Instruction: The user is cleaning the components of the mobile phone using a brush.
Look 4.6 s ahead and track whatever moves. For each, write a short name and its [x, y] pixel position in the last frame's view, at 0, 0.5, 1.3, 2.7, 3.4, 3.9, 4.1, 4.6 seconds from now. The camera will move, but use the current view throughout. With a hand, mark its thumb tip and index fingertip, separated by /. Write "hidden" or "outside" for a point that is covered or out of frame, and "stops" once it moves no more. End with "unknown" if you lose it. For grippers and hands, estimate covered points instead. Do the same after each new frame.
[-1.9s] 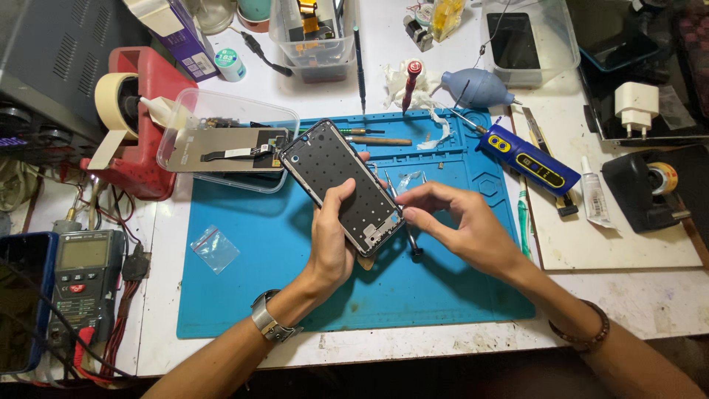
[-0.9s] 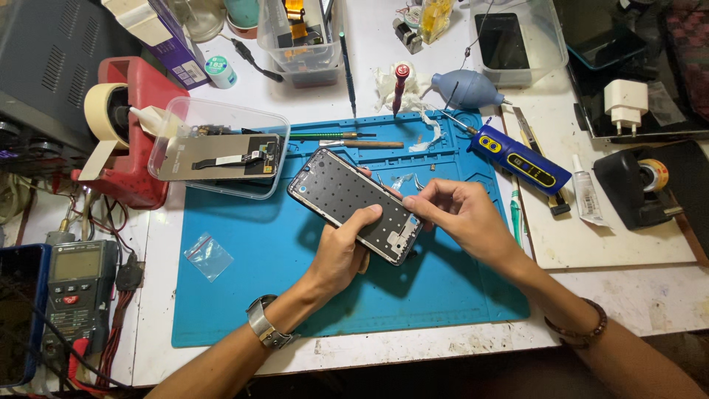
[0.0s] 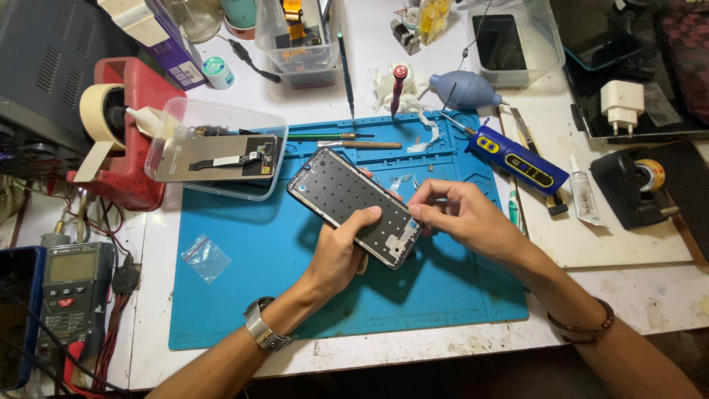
black phone frame: [356, 207] [364, 214] [372, 216] [365, 211] [355, 207] [357, 208] [370, 218] [359, 212]
left hand: [385, 201]/[389, 213] [392, 210]/[393, 213] [401, 215]/[407, 217] [393, 210]/[397, 220] [383, 203]/[386, 214] [385, 205]/[388, 214] [394, 209]/[399, 213] [391, 207]/[394, 216]
right hand: [410, 216]/[409, 222] [404, 212]/[418, 230] [402, 215]/[406, 229] [432, 184]/[415, 204] [413, 213]/[409, 216] [414, 215]/[406, 214] [412, 199]/[419, 229] [408, 216]/[400, 216]

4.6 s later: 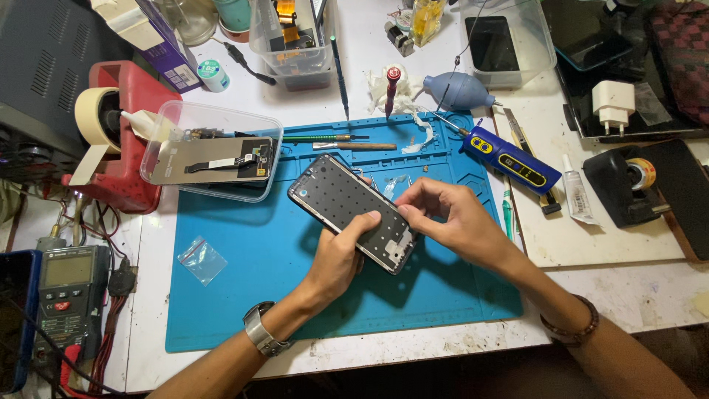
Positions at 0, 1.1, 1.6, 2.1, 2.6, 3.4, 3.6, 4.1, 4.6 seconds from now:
left hand: [385, 207]/[389, 216] [381, 217]/[388, 202] [388, 209]/[390, 214] [381, 210]/[383, 218] [375, 208]/[373, 220] [370, 209]/[374, 201] [376, 224]/[378, 202] [378, 213]/[377, 219] [383, 207]/[386, 225]
right hand: [402, 216]/[394, 217] [403, 219]/[399, 218] [403, 218]/[393, 220] [401, 214]/[396, 217] [385, 208]/[387, 215] [395, 220]/[389, 218] [393, 213]/[401, 224] [393, 220]/[395, 223] [399, 232]/[391, 220]

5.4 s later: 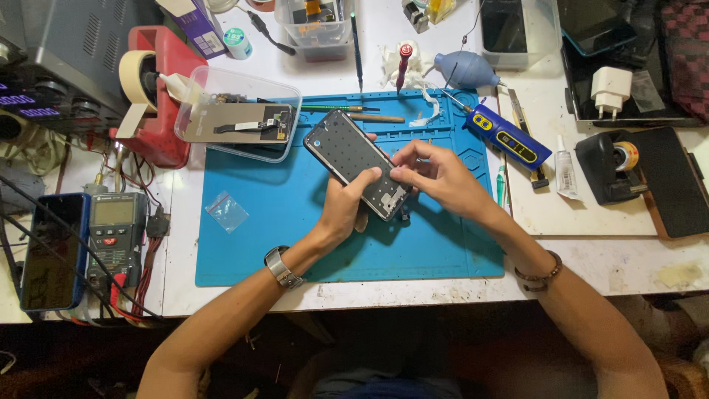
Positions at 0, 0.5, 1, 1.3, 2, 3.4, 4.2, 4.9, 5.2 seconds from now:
black phone frame: [357, 164] [351, 169] [353, 188] [356, 191] [354, 185] [353, 185] [356, 188] stops
curved metal tweezers: hidden [448, 190] [442, 182] [438, 178] [431, 169] [403, 192] hidden hidden hidden
left hand: [382, 173]/[378, 147] [336, 135]/[357, 123] [315, 158]/[326, 142] [318, 160]/[331, 143] [313, 145]/[342, 130] [303, 148]/[340, 133] [308, 149]/[344, 132] [312, 148]/[349, 133] [314, 149]/[348, 134]
right hand: [397, 180]/[391, 170] [415, 168]/[400, 151] [393, 200]/[388, 191] [388, 193]/[391, 199] [420, 176]/[425, 168] [395, 199]/[398, 204] [385, 192]/[388, 196] [386, 191]/[393, 196] [383, 182]/[387, 188]

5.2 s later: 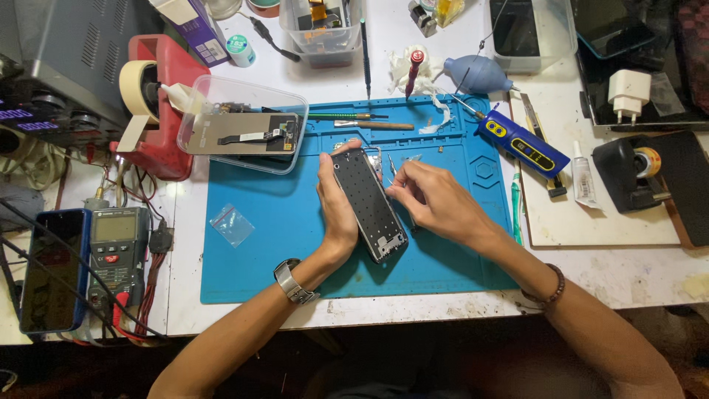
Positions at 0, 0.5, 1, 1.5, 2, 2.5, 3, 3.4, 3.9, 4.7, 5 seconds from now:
green-handled blade tool: [347, 116] [347, 116] [347, 116] [347, 116] [347, 116] [347, 116] [347, 116] [347, 116] [343, 119] [507, 230] [463, 225]
curved metal tweezers: hidden hidden hidden hidden hidden hidden hidden [454, 168] [456, 176] [459, 189] [459, 189]
right hand: [394, 194]/[399, 200] [398, 202]/[405, 210] [400, 204]/[406, 215] [397, 207]/[404, 211] [400, 206]/[406, 213] [402, 207]/[411, 215] [404, 210]/[408, 216] [433, 170]/[445, 171] [377, 127]/[382, 122] [523, 219]/[524, 213] [467, 233]/[456, 215]

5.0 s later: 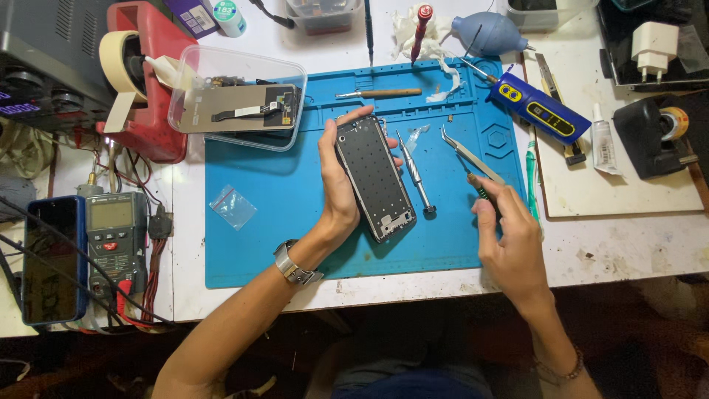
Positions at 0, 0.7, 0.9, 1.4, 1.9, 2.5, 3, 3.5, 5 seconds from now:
green-handled blade tool: [483, 193] [583, 199] [568, 208] [573, 233] [546, 223] [450, 235] [486, 248] [429, 259] [430, 258]
right hand: [484, 203]/[471, 185] [610, 200]/[569, 216] [556, 213]/[517, 217] [561, 244]/[531, 258] [569, 229]/[535, 263] [454, 262]/[461, 236] [461, 252]/[463, 240] [418, 251]/[419, 241] [416, 251]/[418, 242]

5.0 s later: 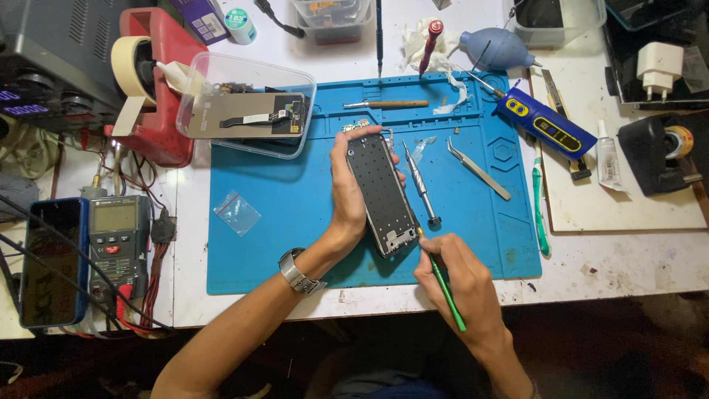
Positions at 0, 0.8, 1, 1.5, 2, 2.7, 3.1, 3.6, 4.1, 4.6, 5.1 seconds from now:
green-handled blade tool: [436, 273] [441, 281] [440, 285] [442, 291] [441, 293] [440, 293] [437, 292] [434, 275] [443, 291] [439, 283] [456, 301]
right hand: [421, 264]/[423, 255] [419, 281]/[427, 265] [427, 280]/[432, 269] [432, 282]/[432, 281] [432, 284]/[430, 279] [431, 286]/[430, 280] [431, 283]/[426, 282] [423, 271]/[423, 264] [433, 291]/[431, 277] [431, 281]/[426, 265] [443, 290]/[442, 283]

